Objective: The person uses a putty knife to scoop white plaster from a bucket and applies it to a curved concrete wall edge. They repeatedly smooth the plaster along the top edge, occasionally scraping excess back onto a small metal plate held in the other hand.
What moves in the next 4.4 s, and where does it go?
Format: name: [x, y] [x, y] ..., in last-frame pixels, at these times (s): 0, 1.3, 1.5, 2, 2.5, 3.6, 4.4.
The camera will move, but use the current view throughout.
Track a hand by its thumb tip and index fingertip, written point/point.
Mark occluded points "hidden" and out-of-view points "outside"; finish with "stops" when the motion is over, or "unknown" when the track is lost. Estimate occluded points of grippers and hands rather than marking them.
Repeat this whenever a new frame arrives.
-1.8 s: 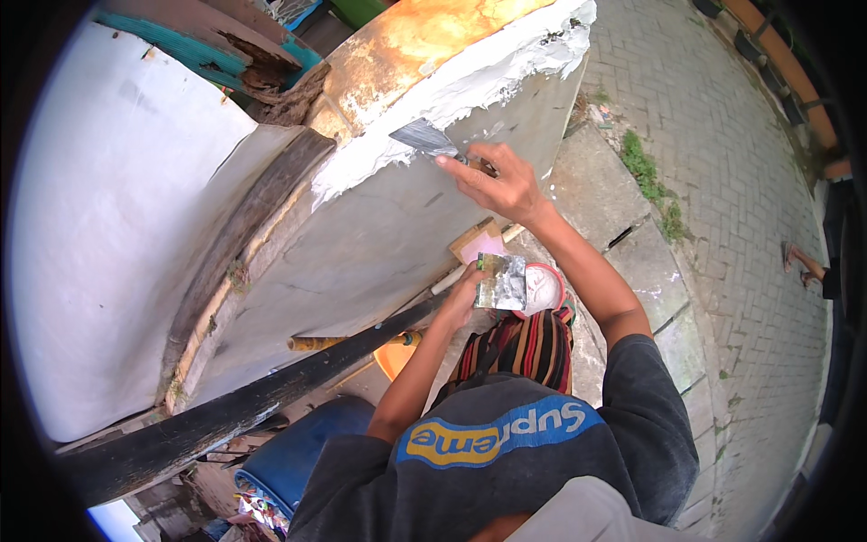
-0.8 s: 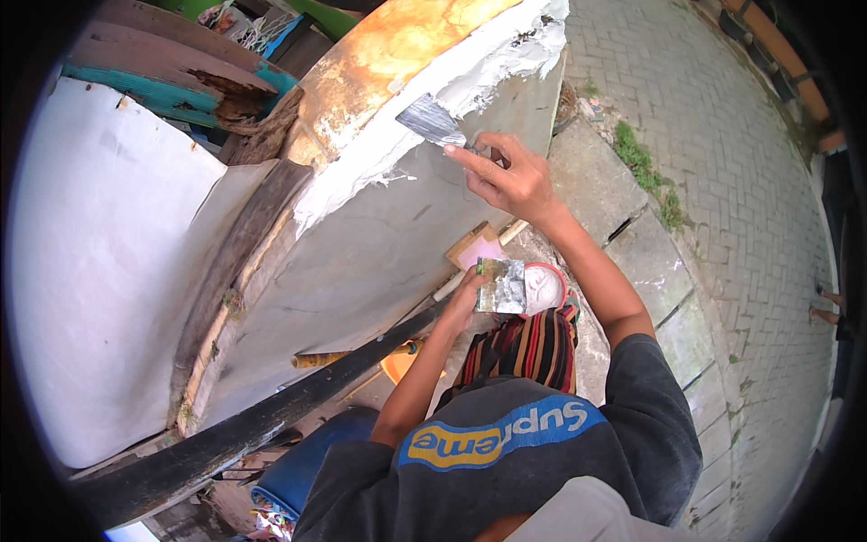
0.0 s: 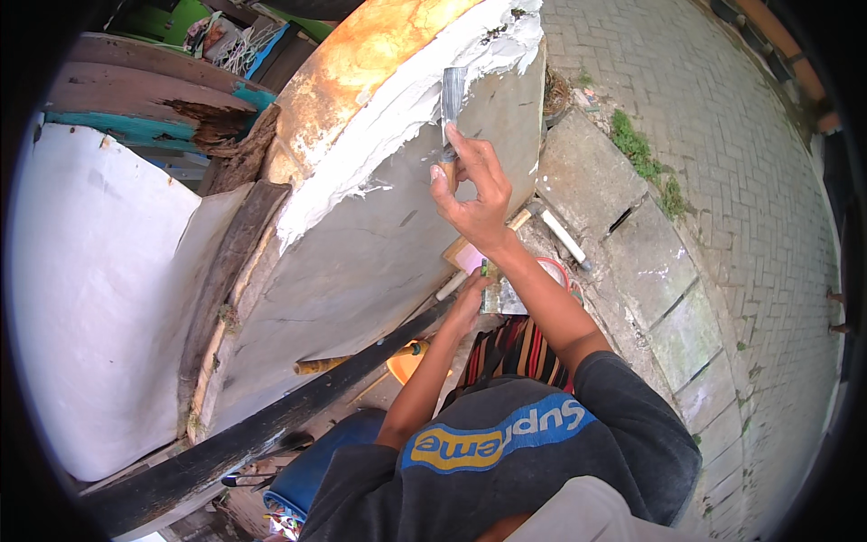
putty knife with wooden handle: [450, 127] [370, 217] [365, 249] [368, 230] [370, 242] [387, 215] [462, 127]
small plaster-smeared metal plate: [503, 291] [499, 291] [500, 290] [495, 289] [475, 303] [491, 289] [492, 285]
left hand: [491, 276]/[494, 270] [484, 286]/[483, 271] [484, 287]/[481, 267] [471, 279]/[474, 267] [460, 274]/[464, 260] [477, 282]/[480, 269] [477, 276]/[483, 265]
right hand: [438, 170]/[450, 127] [357, 258]/[365, 206] [358, 283]/[364, 232] [357, 267]/[366, 217] [390, 281]/[363, 253] [436, 219]/[386, 228] [489, 161]/[464, 132]

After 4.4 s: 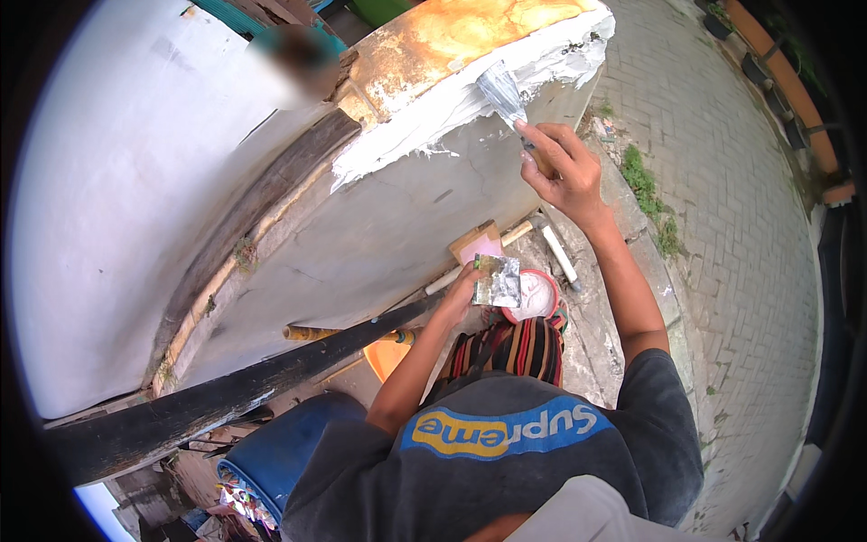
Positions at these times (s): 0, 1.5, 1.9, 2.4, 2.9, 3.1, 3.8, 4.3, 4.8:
putty knife with wooden handle: [518, 119] [536, 221] [522, 238] [606, 229] [595, 237] [592, 247] [605, 266] [559, 299] [539, 289]
small plaster-smeared metal plate: [496, 280] [475, 263] [487, 252] [500, 255] [502, 256] [513, 261] [523, 312] [514, 307] [491, 314]
left hand: [484, 269]/[489, 260] [456, 254]/[468, 245] [469, 240]/[479, 234] [479, 251]/[481, 236] [483, 263]/[493, 240] [488, 259]/[483, 236] [517, 287]/[514, 264] [509, 289]/[511, 278] [488, 290]/[494, 280]
right hand: [532, 156]/[522, 123] [544, 252]/[531, 223] [543, 256]/[524, 240] [631, 239]/[613, 230] [614, 240]/[600, 233] [610, 245]/[595, 242] [610, 254]/[617, 254] [562, 287]/[570, 290] [539, 280]/[551, 282]

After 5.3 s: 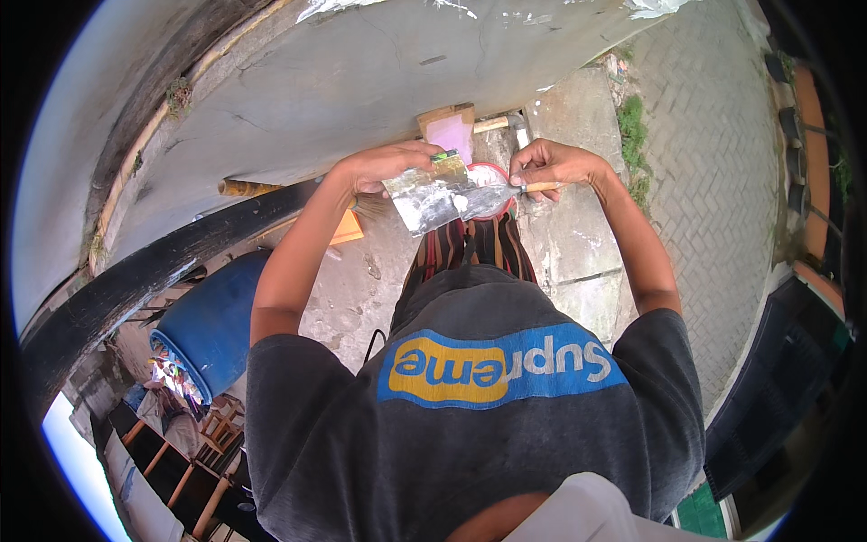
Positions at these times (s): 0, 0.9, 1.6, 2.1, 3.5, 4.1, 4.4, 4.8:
putty knife with wooden handle: [505, 192] [612, 28] [617, 24] [568, 29] [630, 15] [620, 8] [644, 18] [651, 14]
small plaster-smeared metal plate: [431, 192] [431, 177] [432, 184] [437, 185] [442, 191] [449, 187] stops
left hand: [434, 170]/[440, 160] [417, 161]/[432, 154] [424, 164]/[438, 156] [430, 168]/[442, 158] [431, 170]/[442, 160] [441, 168]/[450, 157] stops
right hand: [513, 183]/[517, 190] [593, 50]/[616, 31] [583, 47]/[611, 27] [538, 55]/[568, 28] [640, 66]/[627, 21] [630, 63]/[622, 19] [646, 72]/[640, 27] [660, 64]/[651, 26]

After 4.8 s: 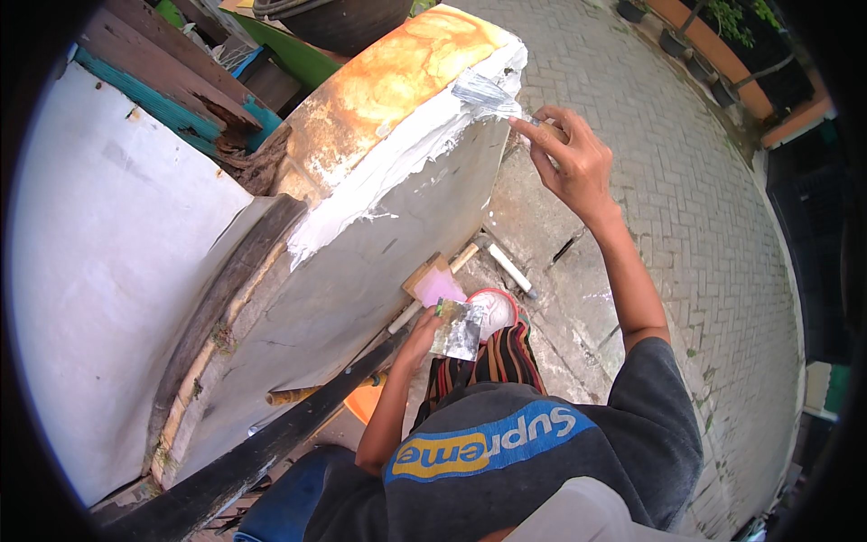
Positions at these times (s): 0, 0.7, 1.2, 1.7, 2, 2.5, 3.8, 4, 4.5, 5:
putty knife with wooden handle: [512, 111] [534, 104] [555, 79] [513, 123] [559, 78] [510, 117] [508, 262] [525, 287] [504, 260] [523, 258]
small plaster-smeared metal plate: [457, 329] [470, 323] [468, 324] [466, 324] [464, 325] [462, 323] [465, 266] [456, 265] [461, 275] [465, 264]
left hand: [441, 317]/[444, 305] [454, 312]/[458, 301] [452, 316]/[458, 304] [452, 314]/[454, 301] [449, 314]/[451, 301] [449, 315]/[450, 301] [444, 256]/[462, 245] [436, 259]/[448, 244] [449, 261]/[465, 254] [447, 262]/[466, 249]
right hand: [542, 142]/[517, 123] [557, 134]/[534, 112] [573, 110]/[560, 87] [548, 148]/[528, 128] [574, 106]/[563, 86] [537, 148]/[517, 128] [529, 284]/[513, 267] [549, 306]/[530, 292] [516, 286]/[509, 271] [553, 260]/[536, 257]

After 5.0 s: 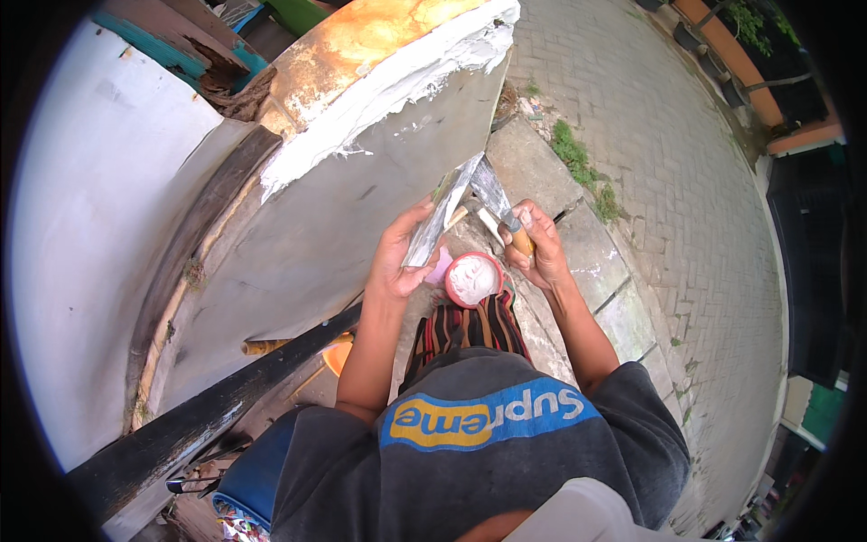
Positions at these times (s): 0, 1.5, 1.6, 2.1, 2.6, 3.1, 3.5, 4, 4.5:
putty knife with wooden handle: [503, 209] [431, 87] [423, 93] [379, 130] [340, 158] [309, 219] [409, 138] [388, 141] [338, 168]
small plaster-smeared metal plate: [442, 210] [331, 297] [330, 298] [326, 299] [318, 330] [317, 347] [321, 337] stops
left hand: [422, 206]/[444, 195] [315, 290]/[331, 266] [314, 290]/[331, 266] [310, 289]/[324, 270] [300, 314]/[312, 303] [299, 325]/[312, 313] [302, 325]/[314, 316] [305, 334]/[319, 310] [304, 326]/[315, 313]
right hand: [533, 213]/[516, 209] [409, 121]/[443, 83] [400, 127]/[436, 88] [351, 172]/[394, 121] [310, 214]/[353, 149] [294, 267]/[324, 197] [387, 165]/[421, 123] [362, 168]/[401, 124] [306, 210]/[352, 150]

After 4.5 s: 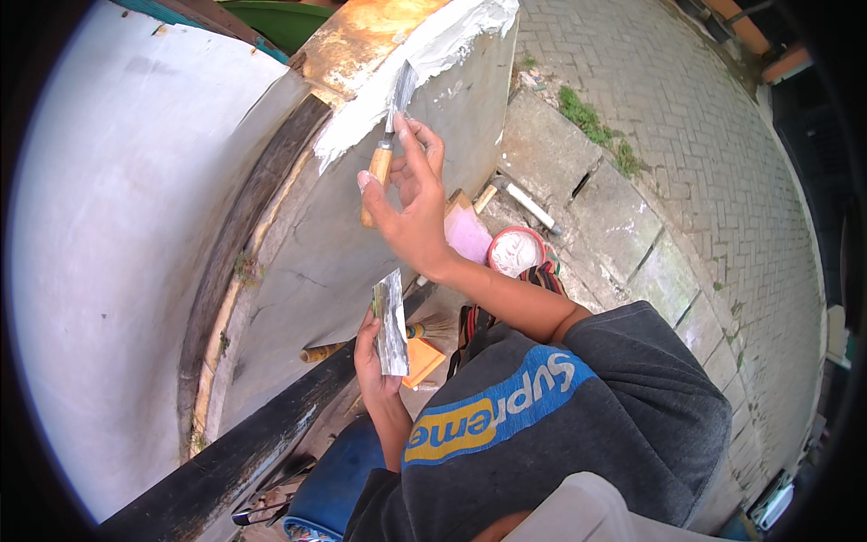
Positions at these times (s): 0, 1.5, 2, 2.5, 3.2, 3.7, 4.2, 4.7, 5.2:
putty knife with wooden handle: [389, 135] [494, 96] [486, 105] [469, 126] [462, 130] [475, 153] [471, 154] [460, 115] [445, 111]
small plaster-smeared metal plate: [390, 324] [395, 320] [398, 315] [403, 307] [401, 304] [406, 293] [411, 278] [408, 294] [410, 295]
left hand: [369, 315]/[378, 301] [378, 319]/[387, 295] [381, 312]/[389, 290] [385, 297]/[392, 283] [384, 297]/[390, 282] [389, 284]/[398, 269] [391, 275]/[399, 255] [390, 292]/[394, 275] [393, 292]/[400, 274]
right hand: [363, 182]/[400, 117] [498, 117]/[496, 88] [492, 119]/[484, 95] [481, 144]/[467, 118] [478, 155]/[461, 124] [495, 170]/[471, 148] [492, 174]/[476, 141] [461, 146]/[461, 116] [447, 134]/[444, 109]

